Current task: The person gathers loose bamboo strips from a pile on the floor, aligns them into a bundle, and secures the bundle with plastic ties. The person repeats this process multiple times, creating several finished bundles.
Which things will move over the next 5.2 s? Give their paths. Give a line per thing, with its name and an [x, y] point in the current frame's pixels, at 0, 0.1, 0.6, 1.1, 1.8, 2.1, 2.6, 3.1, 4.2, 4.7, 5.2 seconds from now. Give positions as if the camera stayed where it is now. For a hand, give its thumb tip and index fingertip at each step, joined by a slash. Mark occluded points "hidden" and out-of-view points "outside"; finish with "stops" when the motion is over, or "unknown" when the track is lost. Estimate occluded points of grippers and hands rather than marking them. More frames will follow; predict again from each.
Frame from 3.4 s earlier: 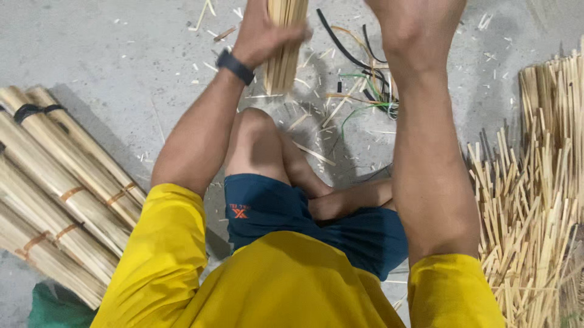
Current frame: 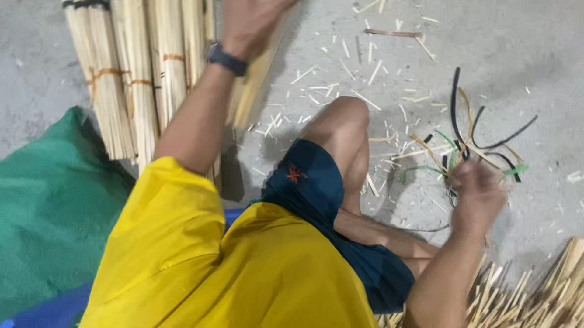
bamboo strip bundle with orange and black ties: hidden [216, 62] [133, 90] hidden hidden hidden hidden hidden hidden hidden hidden
bunch of bamboo strips: hidden hidden hidden outside outside outside outside outside [417, 312] [422, 312] [433, 307]
right hand: [465, 164]/[470, 162] [435, 183]/[435, 181] [415, 232]/[417, 228] outside outside outside outside outside outside [388, 324]/outside outside

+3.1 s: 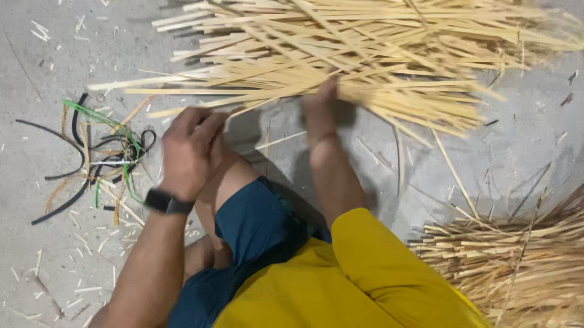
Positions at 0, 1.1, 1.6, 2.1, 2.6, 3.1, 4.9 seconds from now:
bunch of bamboo strips: [315, 88] [282, 108] [274, 116] [260, 110] [238, 115] stops
left hand: [217, 131]/[222, 117] [286, 94]/[289, 106] [288, 95]/[294, 96] [285, 96]/[285, 92] [270, 104]/[267, 97] [256, 107]/[256, 93] [264, 106]/[260, 101]
right hand: [330, 56]/[323, 44] [333, 66]/[336, 53] [307, 143]/[311, 111] [369, 75]/[364, 90] [370, 34]/[363, 36] [300, 108]/[308, 117] [204, 156]/[201, 39]

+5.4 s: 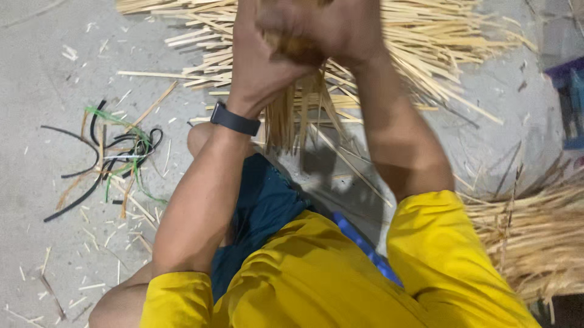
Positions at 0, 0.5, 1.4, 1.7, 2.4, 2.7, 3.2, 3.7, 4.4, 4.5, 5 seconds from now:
bunch of bamboo strips: [297, 55] [321, 59] [332, 77] [327, 55] [160, 133] [76, 190] [78, 212] [52, 295] outside outside outside
left hand: [324, 57]/[291, 5] [351, 63]/[337, 28] [351, 118]/[313, 41] [336, 98]/[312, 44] unknown

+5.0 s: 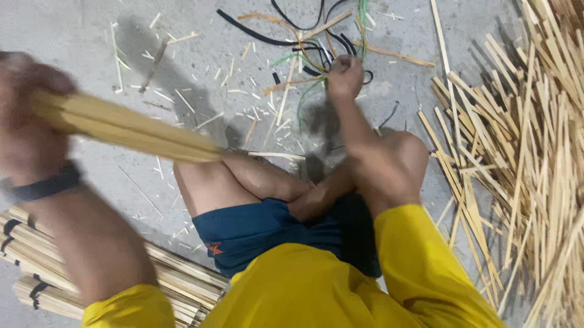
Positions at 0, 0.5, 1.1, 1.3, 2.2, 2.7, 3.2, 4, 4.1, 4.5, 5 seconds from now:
bunch of bamboo strips: [59, 109] [173, 92] [191, 116] [196, 124] [200, 132] [204, 139] [230, 129] [322, 176] [322, 178] [316, 162] [322, 168]
green plastic tie: [362, 32] [352, 20] [312, 77] [305, 86] [296, 104] [295, 99] [299, 109] [315, 188] [316, 186] [312, 168] [323, 170]
tangle of black, green and orange ties: [324, 55] [314, 57] [282, 92] [279, 90] [283, 108] [280, 110] [284, 119] stops
left hand: [50, 76]/[33, 66] [203, 108]/[185, 102] [213, 135]/[198, 132] [216, 148]/[204, 140] [217, 157]/[205, 145] [221, 168]/[214, 160] [237, 170]/[240, 133] [308, 185]/[310, 168] [310, 186]/[315, 164] [310, 178]/[310, 162] [308, 181]/[309, 160]
right hand: [332, 57]/[337, 52] [328, 48]/[326, 49] [306, 100]/[307, 95] [296, 105]/[296, 102] [330, 87]/[335, 88] [285, 100]/[292, 101] [292, 84]/[308, 70] [323, 153]/[318, 149] [334, 149]/[319, 150] [324, 192]/[332, 182] [325, 187]/[331, 173]

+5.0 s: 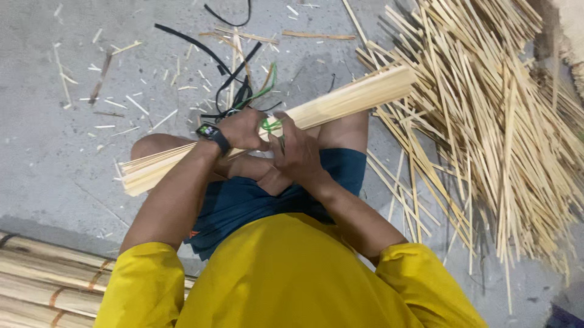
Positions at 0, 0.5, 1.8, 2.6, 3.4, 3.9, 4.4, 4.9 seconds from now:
green plastic tie: [272, 127] [274, 128] [271, 127] [274, 133] [276, 143] [272, 146] [270, 131] [270, 127]
left hand: [265, 148]/[262, 131] [268, 133]/[259, 113] [274, 141]/[267, 134] [279, 134]/[275, 116] [270, 142]/[277, 135] [268, 151]/[278, 136] [265, 124]/[263, 122] [256, 98]/[258, 101]
right hand: [276, 138]/[277, 121] [271, 122]/[268, 124] [262, 131]/[276, 144] [279, 125]/[283, 142] [285, 146]/[286, 147] [284, 132]/[277, 135] [280, 149]/[285, 153] [276, 134]/[276, 136]

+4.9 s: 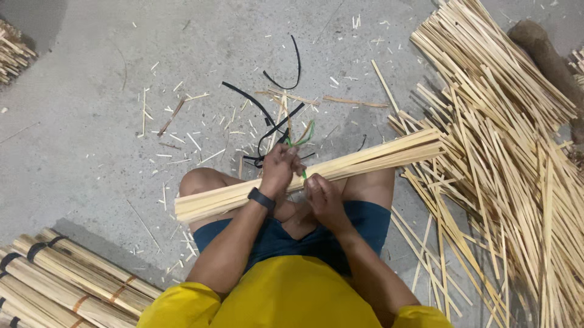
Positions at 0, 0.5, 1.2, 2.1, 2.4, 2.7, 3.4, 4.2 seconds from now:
bunch of bamboo strips: [308, 177] [310, 177] [310, 178] [309, 179] [310, 177] [308, 175] [315, 179] [325, 163]
green plastic tie: [304, 174] [304, 173] [311, 179] [312, 184] [311, 184] [311, 174] [308, 180] [310, 167]
left hand: [295, 148]/[297, 150] [301, 167]/[303, 168] [308, 175]/[309, 173] [311, 192]/[308, 186] [309, 186]/[307, 182] [306, 183]/[308, 178] [299, 181]/[297, 178] [270, 196]/[276, 175]
right hand: [309, 181]/[308, 183] [303, 184]/[308, 186] [315, 184]/[317, 183] [321, 185]/[317, 188] [314, 191]/[311, 192] [318, 176]/[314, 167] [318, 181]/[320, 182] [418, 127]/[405, 127]

